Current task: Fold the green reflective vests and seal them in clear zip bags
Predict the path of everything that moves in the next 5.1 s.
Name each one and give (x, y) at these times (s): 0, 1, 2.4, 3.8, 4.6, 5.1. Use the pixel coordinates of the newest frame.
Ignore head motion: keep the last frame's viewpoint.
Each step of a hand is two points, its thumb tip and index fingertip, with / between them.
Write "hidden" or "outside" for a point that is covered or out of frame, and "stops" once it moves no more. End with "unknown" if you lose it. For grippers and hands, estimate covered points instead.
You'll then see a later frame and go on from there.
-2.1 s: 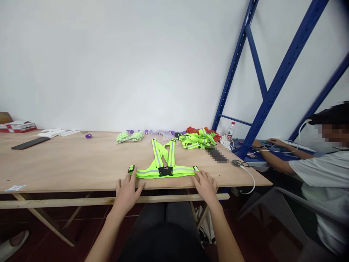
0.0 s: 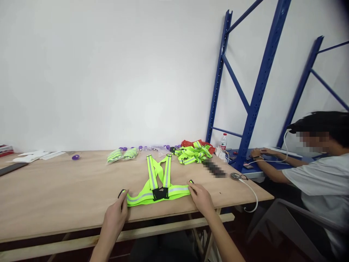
green reflective strap vest: (160, 189) (156, 184) (163, 177) (164, 172) stops
left hand: (125, 199)/(129, 191) (128, 197)/(129, 190) (184, 197)/(185, 194) (156, 191)/(160, 176) (141, 188)/(140, 180) (140, 189)/(138, 180)
right hand: (191, 188)/(186, 183) (155, 190)/(148, 188) (165, 187)/(163, 189) (159, 192)/(155, 187) (160, 188)/(156, 187) (159, 187)/(156, 186)

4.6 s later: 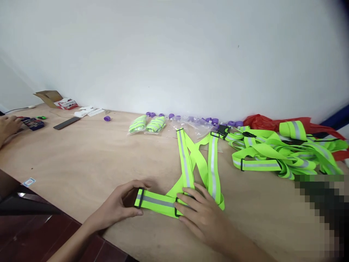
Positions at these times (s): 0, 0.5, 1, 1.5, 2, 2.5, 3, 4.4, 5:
green reflective strap vest: (194, 186) (194, 185) (195, 185) (198, 184) (198, 184) (203, 186) (200, 179) (199, 184) (198, 194)
left hand: (145, 210)/(149, 189) (143, 210)/(147, 187) (144, 213)/(148, 189) (160, 198)/(160, 170) (165, 193)/(167, 173) (214, 220)/(212, 192) (227, 234)/(219, 211) (208, 221)/(211, 215) (185, 218)/(204, 213)
right hand: (179, 216)/(173, 207) (179, 214)/(174, 207) (178, 215)/(174, 207) (179, 216)/(174, 206) (178, 216)/(175, 206) (179, 221)/(180, 224) (178, 236)/(182, 230) (220, 224)/(209, 210) (223, 226)/(210, 213)

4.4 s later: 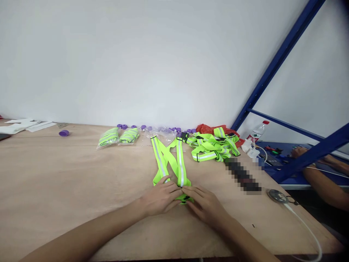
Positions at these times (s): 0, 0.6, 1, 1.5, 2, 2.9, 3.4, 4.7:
green reflective strap vest: (172, 177) (172, 185) (173, 185) (175, 188) (174, 187) (174, 184) (174, 184) (172, 175)
left hand: (181, 201)/(182, 197) (164, 208)/(178, 196) (163, 206)/(177, 195) (163, 209)/(176, 198) (151, 204)/(173, 199) (157, 197)/(169, 195) (159, 196)/(168, 193) (169, 189)/(170, 174)
right hand: (188, 199)/(180, 192) (190, 200)/(181, 195) (190, 203)/(180, 195) (193, 208)/(182, 202) (194, 206)/(181, 201) (187, 207)/(179, 196) (184, 207)/(180, 192) (183, 179)/(176, 175)

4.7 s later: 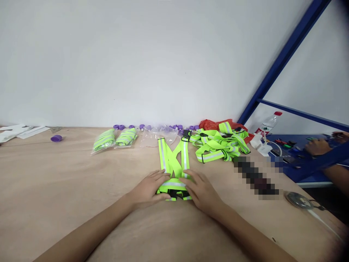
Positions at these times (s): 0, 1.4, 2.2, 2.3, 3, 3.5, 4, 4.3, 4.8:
left hand: (172, 198)/(173, 179) (179, 209)/(179, 184) (179, 204)/(179, 185) (179, 202)/(179, 184) (178, 190)/(177, 187) (181, 194)/(182, 182) (183, 196)/(183, 179) (183, 194)/(181, 178) (169, 197)/(176, 182)
right hand: (187, 185)/(179, 181) (179, 209)/(176, 193) (188, 207)/(188, 189) (187, 210)/(188, 188) (182, 195)/(187, 188) (181, 196)/(183, 185) (181, 196)/(182, 186) (180, 203)/(183, 185) (180, 194)/(183, 185)

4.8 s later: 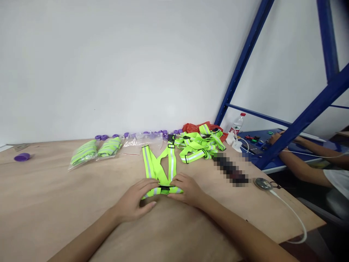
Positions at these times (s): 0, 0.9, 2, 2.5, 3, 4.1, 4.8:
green reflective strap vest: (162, 183) (162, 175) (161, 174) (161, 174) (162, 171) (163, 173) (164, 173)
left hand: (155, 201)/(162, 186) (156, 164)/(159, 170) (153, 166)/(154, 172) (154, 184)/(155, 169) (151, 175)/(153, 169) (151, 175)/(153, 163) (155, 177)/(156, 165)
right hand: (167, 197)/(169, 188) (169, 166)/(171, 175) (169, 186)/(166, 172) (170, 185)/(167, 172) (172, 178)/(167, 169) (173, 172)/(169, 169) (174, 170)/(170, 167)

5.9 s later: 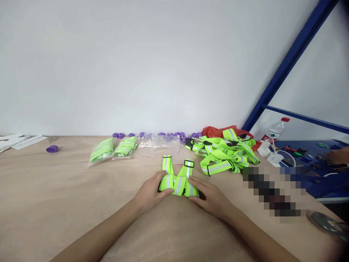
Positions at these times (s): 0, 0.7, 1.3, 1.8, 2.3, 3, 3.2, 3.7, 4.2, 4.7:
green reflective strap vest: (178, 183) (178, 185) (178, 191) (178, 193) (178, 193) (178, 194) (180, 195) (178, 194) (179, 194) (182, 193)
left hand: (171, 189)/(170, 172) (171, 196)/(173, 178) (171, 183)/(170, 186) (167, 178)/(167, 173) (167, 178)/(165, 180) (169, 184)/(168, 182) (173, 206)/(173, 181) (174, 199)/(174, 180) (174, 199)/(174, 181) (176, 198)/(178, 182)
right hand: (191, 196)/(186, 179) (192, 195)/(187, 182) (194, 184)/(197, 195) (191, 182)/(195, 186) (191, 182)/(186, 186) (187, 198)/(188, 183) (188, 199)/(188, 183) (187, 208)/(189, 172) (187, 208)/(189, 170) (189, 205)/(186, 175)

